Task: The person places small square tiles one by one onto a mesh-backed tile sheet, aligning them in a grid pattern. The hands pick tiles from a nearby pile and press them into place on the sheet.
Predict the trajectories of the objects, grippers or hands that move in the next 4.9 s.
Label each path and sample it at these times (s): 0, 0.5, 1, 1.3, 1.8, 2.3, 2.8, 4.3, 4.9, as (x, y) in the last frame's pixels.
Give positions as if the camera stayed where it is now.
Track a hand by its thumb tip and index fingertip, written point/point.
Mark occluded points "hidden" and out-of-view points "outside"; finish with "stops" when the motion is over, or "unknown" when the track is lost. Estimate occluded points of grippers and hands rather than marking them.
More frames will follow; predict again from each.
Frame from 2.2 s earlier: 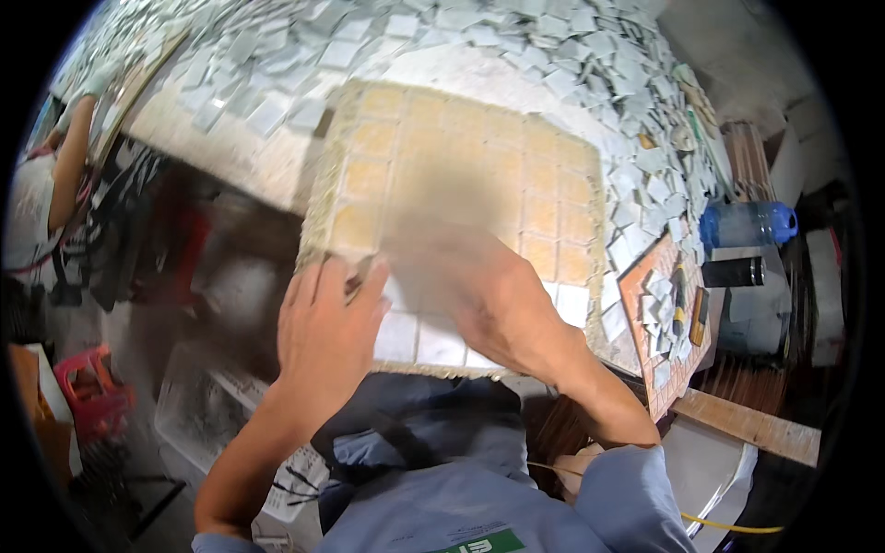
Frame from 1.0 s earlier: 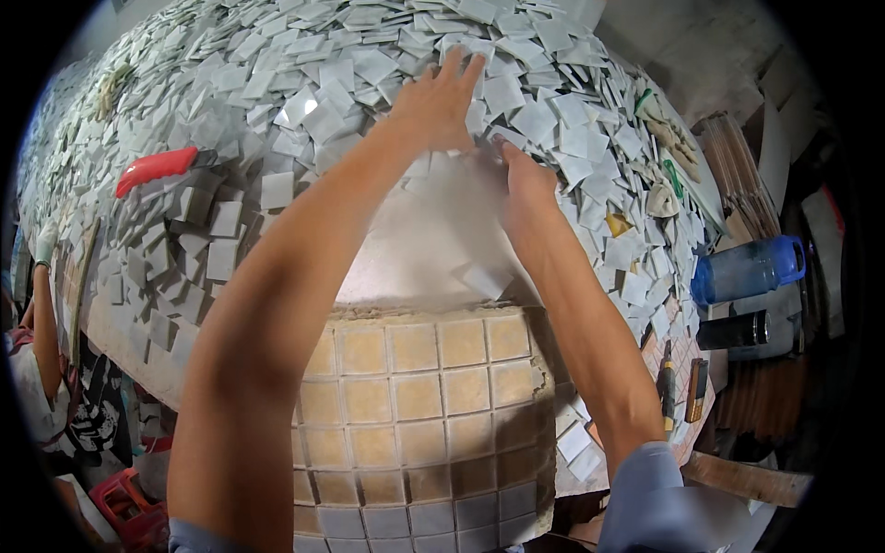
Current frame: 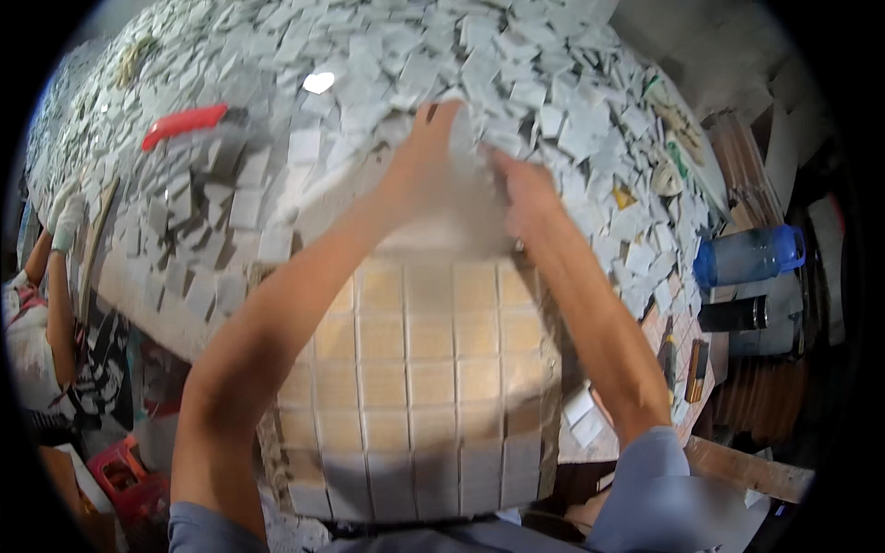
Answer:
white square tile: hidden hidden (520, 467) (539, 461) (469, 411) (396, 417) (390, 420) stops
white square tile: hidden hidden hidden hidden hidden hidden hidden (475, 403) (452, 407)
left hand: (461, 168)/(461, 100) (479, 410)/(531, 362) (453, 505)/(465, 456) (448, 506)/(455, 453) (430, 506)/(415, 450) (372, 435)/(360, 402) (378, 421)/(372, 388) (345, 425)/(336, 390) (337, 417)/(330, 394)
right hand: (484, 146)/(484, 159) (533, 379)/(522, 373) (512, 478)/(530, 440) (554, 457)/(549, 444) (485, 403)/(476, 388) (414, 423)/(399, 399) (443, 425)/(429, 405) (477, 431)/(485, 377) (455, 432)/(463, 378)

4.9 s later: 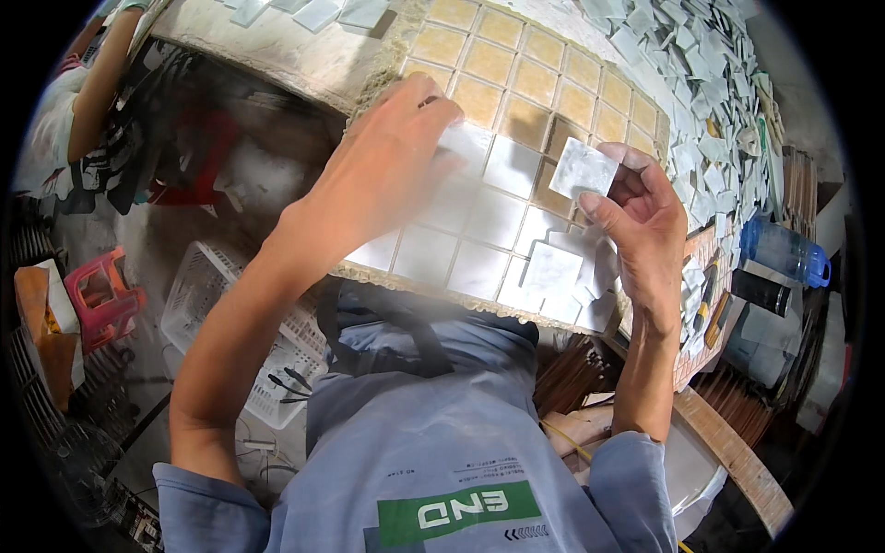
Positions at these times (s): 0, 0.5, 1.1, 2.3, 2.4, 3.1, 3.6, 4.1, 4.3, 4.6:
white square tile: (584, 171) (596, 179) (589, 184) (380, 197) (380, 197) (388, 188) (380, 197) (345, 234) (378, 233) (392, 212)
left hand: (443, 152)/(455, 117) (426, 121)/(457, 100) (427, 178)/(445, 155) (316, 199)/(315, 169) (319, 204)/(318, 173) (341, 199)/(345, 169) (342, 209)/(349, 185) (303, 243)/(322, 221) (343, 249)/(361, 221) (340, 236)/(350, 205)
right hand: (582, 197)/(601, 147) (595, 203)/(611, 156) (588, 209)/(605, 160) (410, 233)/(388, 211) (410, 238)/(390, 215) (431, 173)/(421, 178) (419, 183)/(408, 188) (436, 198)/(418, 196) (426, 229)/(415, 205) (437, 216)/(429, 193)

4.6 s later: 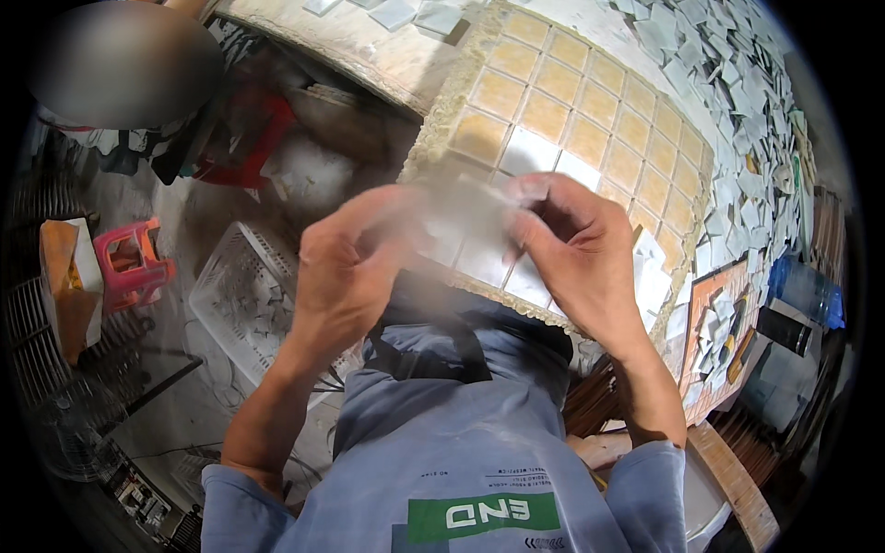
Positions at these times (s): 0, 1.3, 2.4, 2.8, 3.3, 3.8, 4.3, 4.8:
white square tile: (463, 210) (459, 181) stops
white square tile: hidden (608, 293) (482, 134) stops
white square tile: hidden hidden (620, 271) (618, 272) (625, 229) (609, 218) (624, 203) (624, 203)
left hand: (410, 227)/(422, 199) (575, 312)/(610, 265) (457, 152)/(484, 108) (443, 148)/(464, 101) (447, 130)/(467, 90) (562, 221)/(579, 190) (578, 210)/(598, 182) (603, 286)/(630, 253)
right hand: (508, 218)/(502, 196) (623, 309)/(641, 256) (624, 304)/(642, 252) (623, 307)/(642, 259) (651, 231)/(651, 221) (626, 246)/(629, 229) (667, 268)/(675, 236) (623, 332)/(657, 297)

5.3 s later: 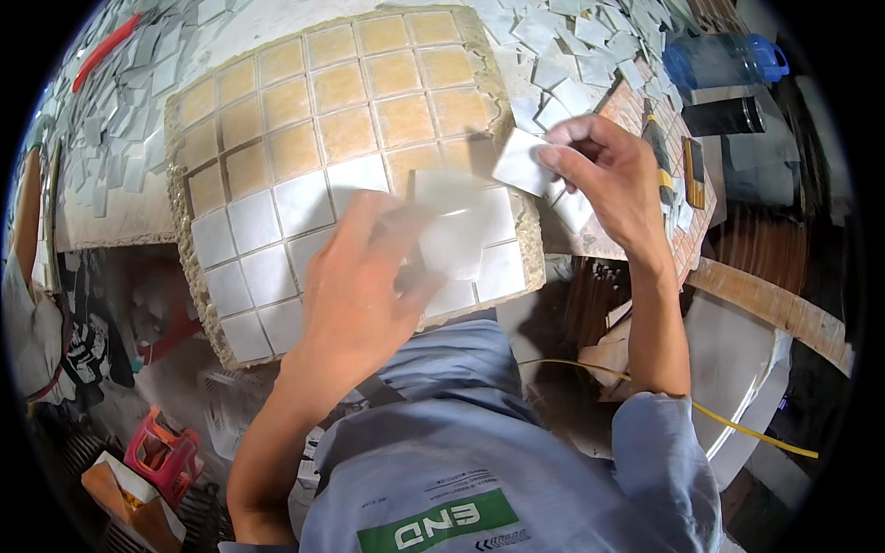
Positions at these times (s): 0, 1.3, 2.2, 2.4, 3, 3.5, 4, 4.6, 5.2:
white square tile: (526, 162) (472, 162) hidden hidden hidden hidden (472, 162) stops
white square tile: (444, 191) (444, 191) (424, 171) (417, 195) (416, 179) stops
white square tile: (452, 245) (415, 241) (344, 210) stops
white square tile: hidden hidden (455, 259) (455, 259) (455, 259) (455, 259) (463, 268) (458, 116) (457, 110)
left hand: (429, 281)/(430, 213) (406, 273)/(390, 205) (346, 250)/(320, 191) stops
right hand: (541, 155)/(542, 148) (508, 167)/(483, 137) (448, 183)/(433, 150) (438, 219)/(414, 183) (453, 217)/(437, 180) (457, 215)/(448, 175) (479, 286)/(486, 253) (489, 140)/(484, 118) (491, 129)/(482, 114)

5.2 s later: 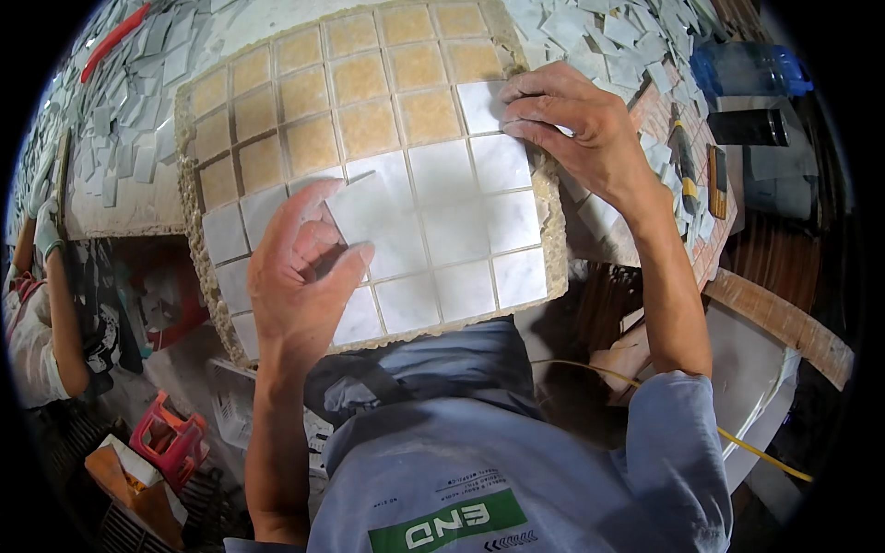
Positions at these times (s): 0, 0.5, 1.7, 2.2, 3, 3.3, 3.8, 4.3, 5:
white square tile: (362, 210) (391, 193) (431, 122) stops
white square tile: hidden hidden hidden outside outside (477, 64) (472, 56) (472, 62) (427, 45)
white square tile: hidden hidden hidden hidden outside (349, 18) (342, 48) (358, 46) hidden
left hand: (362, 254)/(335, 189) (391, 239)/(364, 167) (389, 147)/(383, 113) (319, 13)/outside outside (361, 51)/(347, 18) (361, 85)/(346, 50) (377, 84)/(365, 50) (366, 88)/(372, 50)
right hand: (518, 128)/(509, 111) (430, 194)/(412, 141) (518, 81)/(504, 71) outside outside (511, 90)/(492, 59) (498, 91)/(478, 55) (504, 96)/(490, 79) (454, 39)/(432, 32)

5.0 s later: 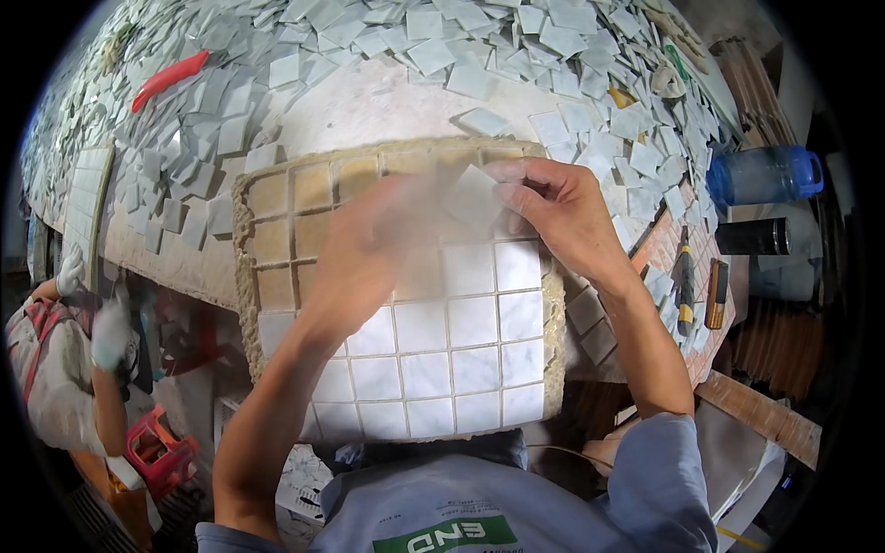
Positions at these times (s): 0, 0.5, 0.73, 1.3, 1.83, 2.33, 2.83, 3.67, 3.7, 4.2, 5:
white square tile: (474, 198) (482, 208) (507, 209) stops
white square tile: hidden hidden hidden (464, 195) (465, 213) (457, 215) stops
white square tile: (480, 122) (480, 122) (480, 122) (480, 122) (480, 122) (482, 114) (452, 164) (416, 266) (416, 266) (427, 274) (428, 274)
left hand: (417, 227)/(424, 186) (427, 237)/(430, 193) (439, 261)/(442, 206) (439, 225)/(431, 184) (445, 236)/(441, 193) (446, 233)/(444, 193) (371, 234)/(378, 198) (369, 287)/(375, 246) (369, 287)/(375, 246) (394, 303)/(380, 245) (391, 314)/(373, 258)
right hand: (498, 190)/(479, 177) (491, 222)/(484, 202) (498, 261)/(492, 242) (492, 183)/(487, 173) (481, 221)/(473, 195) (488, 122)/(500, 103) (478, 152)/(467, 153) (441, 249)/(433, 239) (441, 249)/(433, 239) (461, 273)/(445, 260) (472, 286)/(461, 263)

